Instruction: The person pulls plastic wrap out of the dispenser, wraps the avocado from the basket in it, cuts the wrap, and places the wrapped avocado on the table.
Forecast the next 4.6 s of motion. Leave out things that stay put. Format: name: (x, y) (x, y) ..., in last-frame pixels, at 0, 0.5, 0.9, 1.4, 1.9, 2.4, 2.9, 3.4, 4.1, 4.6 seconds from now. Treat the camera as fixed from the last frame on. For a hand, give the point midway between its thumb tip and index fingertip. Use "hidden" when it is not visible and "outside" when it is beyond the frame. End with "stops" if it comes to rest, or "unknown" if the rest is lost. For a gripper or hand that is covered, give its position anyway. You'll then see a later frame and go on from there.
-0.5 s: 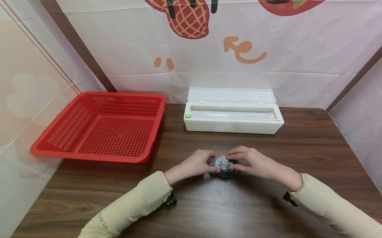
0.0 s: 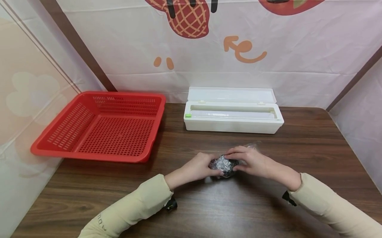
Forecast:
left hand: (215, 167) (214, 168) (215, 166) (218, 161) (217, 161) (216, 161) (217, 157) (219, 157) (219, 155) unknown
right hand: (221, 164) (224, 163) (225, 161) (225, 161) (226, 154) (227, 159) (226, 158) (226, 155) (228, 143) (225, 140)

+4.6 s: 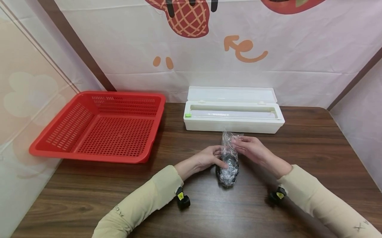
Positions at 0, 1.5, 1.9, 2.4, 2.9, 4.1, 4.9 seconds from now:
right hand: (225, 140) (223, 148) (222, 151) (222, 159) (221, 166) (220, 170) (222, 165)

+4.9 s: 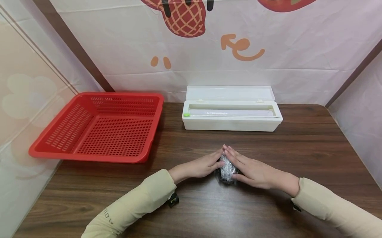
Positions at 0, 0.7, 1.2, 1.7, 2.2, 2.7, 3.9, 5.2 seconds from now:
dark avocado in clear plastic wrap: (227, 169) (228, 167) (228, 162) (228, 158) (228, 155) (229, 153) (228, 160) (226, 163)
right hand: (221, 164) (221, 163) (220, 158) (222, 155) (226, 151) (227, 147) (225, 157) (227, 156)

